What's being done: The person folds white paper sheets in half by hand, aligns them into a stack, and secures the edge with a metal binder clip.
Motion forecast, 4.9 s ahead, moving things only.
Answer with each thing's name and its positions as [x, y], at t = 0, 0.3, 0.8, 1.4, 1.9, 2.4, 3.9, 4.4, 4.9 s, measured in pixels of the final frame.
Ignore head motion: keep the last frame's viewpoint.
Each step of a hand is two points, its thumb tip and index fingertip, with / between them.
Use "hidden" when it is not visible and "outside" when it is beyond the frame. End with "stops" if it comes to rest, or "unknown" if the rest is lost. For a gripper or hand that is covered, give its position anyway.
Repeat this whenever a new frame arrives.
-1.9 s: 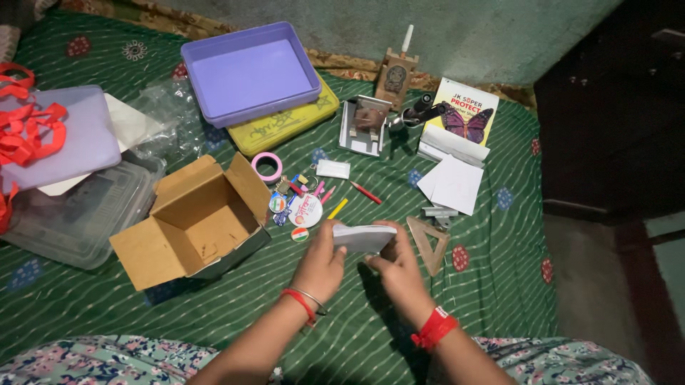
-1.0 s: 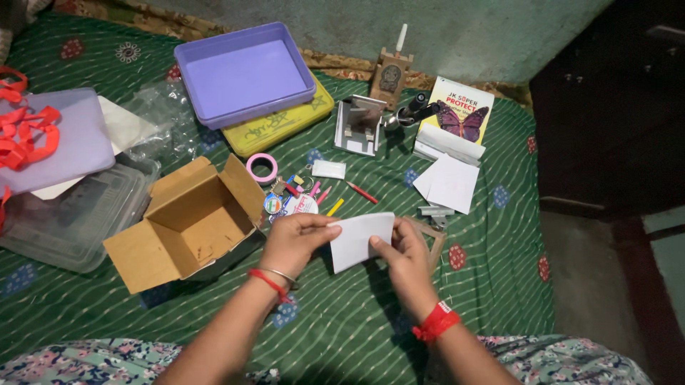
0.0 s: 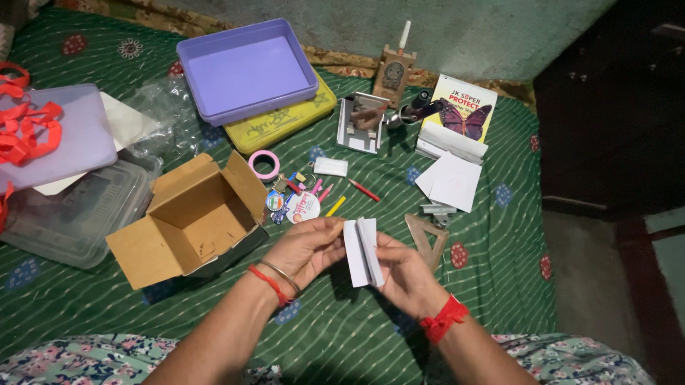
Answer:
stack of white paper sheets: [363, 252] [363, 254] [365, 252] [366, 249] [367, 235] [370, 237] [359, 230] [344, 232] [348, 242]
left hand: [337, 225]/[347, 227] [340, 225]/[349, 232] [343, 223]/[353, 230] [342, 222]/[352, 230] [351, 238]/[345, 224] [340, 243]/[343, 231] [342, 232]/[345, 229] [336, 226]/[327, 215] [346, 235]/[330, 216]
right hand: [371, 246]/[356, 233] [369, 248]/[351, 234] [367, 250]/[349, 234] [369, 248]/[349, 233] [379, 233]/[381, 220] [378, 243]/[385, 221] [380, 233]/[377, 215] [358, 244]/[359, 217] [345, 288]/[374, 207]

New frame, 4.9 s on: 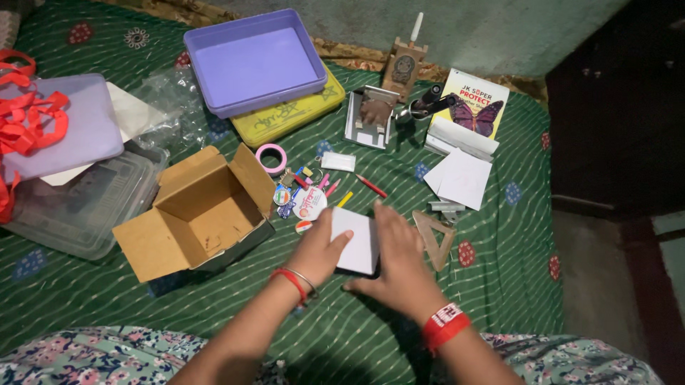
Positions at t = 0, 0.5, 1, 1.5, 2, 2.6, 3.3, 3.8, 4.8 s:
stack of white paper sheets: [353, 241] [354, 248] [350, 253] [354, 249] [356, 242] [354, 245] [360, 246] [350, 248] [347, 225]
left hand: [351, 233]/[335, 214] [356, 243]/[349, 225] [359, 258]/[362, 251] [365, 257]/[363, 234] [357, 237]/[354, 221] [356, 240]/[360, 232] [366, 250]/[366, 246] [360, 248]/[362, 240] [342, 220]/[346, 211]
right hand: [349, 287]/[380, 205] [360, 284]/[365, 221] [362, 287]/[356, 227] [366, 273]/[358, 230] [370, 268]/[370, 217] [372, 270]/[367, 217] [370, 267]/[366, 228] [356, 284]/[361, 214] [448, 206]/[452, 202]

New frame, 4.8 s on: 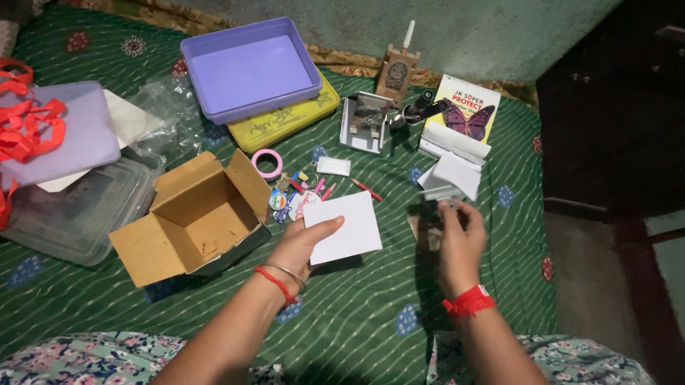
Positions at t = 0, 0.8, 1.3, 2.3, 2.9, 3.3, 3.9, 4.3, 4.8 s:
stack of white paper sheets: [344, 227] [346, 235] [343, 242] [350, 263] [348, 251] [338, 238] stops
metal binder clip: [442, 196] [424, 213] [405, 231] [405, 231] [405, 231] [405, 231] [405, 231] [405, 231] [393, 239]
left hand: [338, 222]/[342, 213] [346, 230]/[350, 222] [348, 234]/[348, 223] [362, 270]/[354, 250] [357, 244]/[351, 231] [344, 226]/[339, 216] stops
right hand: [443, 207]/[448, 203] [410, 210]/[379, 211] [400, 215]/[360, 216] [360, 276]/[370, 205] [393, 229]/[411, 198] [399, 219]/[366, 221] [393, 228]/[365, 216] [402, 220]/[402, 209] [406, 236]/[411, 232]

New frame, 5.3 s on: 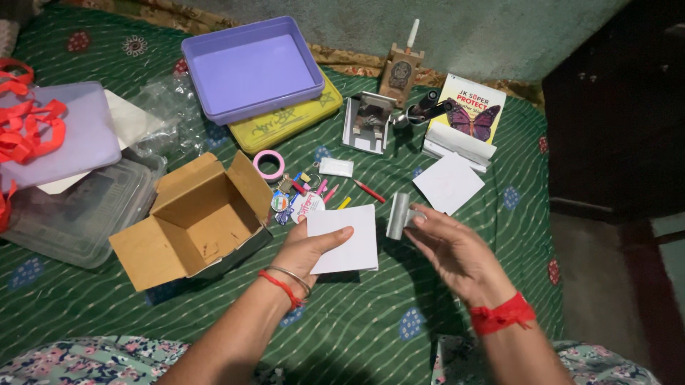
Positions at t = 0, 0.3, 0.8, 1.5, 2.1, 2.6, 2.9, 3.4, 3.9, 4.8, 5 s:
stack of white paper sheets: [344, 238] [339, 237] [341, 239] [341, 240] [353, 239] [360, 250] [350, 238] [362, 247] stops
metal binder clip: [401, 216] [396, 228] [380, 238] [370, 238] [378, 218] [350, 216] [338, 204] [350, 217] stops
left hand: [349, 232]/[348, 219] [348, 230]/[343, 215] [350, 233]/[342, 216] [351, 234]/[347, 219] [338, 213]/[346, 224] [352, 227]/[356, 222] [336, 216]/[347, 211] [344, 241]/[331, 218] [349, 278]/[351, 258] [347, 256]/[345, 251] [352, 260]/[347, 253]
right hand: [422, 218]/[412, 209] [419, 230]/[413, 222] [405, 236]/[399, 231] [394, 235]/[385, 231] [386, 236]/[382, 226] [374, 240]/[368, 216] [359, 252]/[364, 216] [378, 257]/[382, 228] [391, 252]/[385, 230] [394, 237]/[387, 232] [396, 237]/[387, 232]

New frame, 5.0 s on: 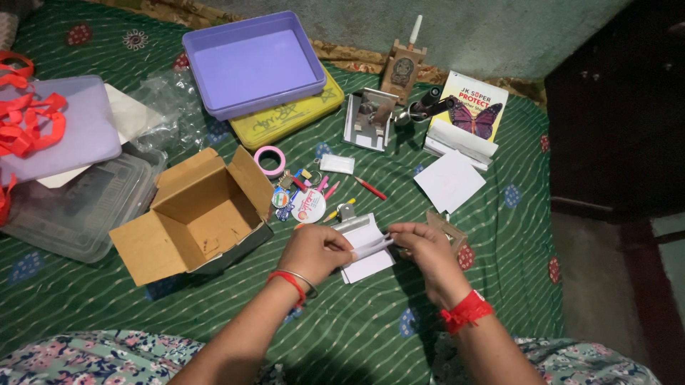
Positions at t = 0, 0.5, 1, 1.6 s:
left hand: [354, 258]/[349, 251] [342, 234]/[335, 219] [351, 250]/[335, 221] [335, 227]/[328, 223]
right hand: [399, 235]/[390, 231] [388, 252]/[381, 239] [371, 252]/[372, 229] [377, 282]/[371, 258]

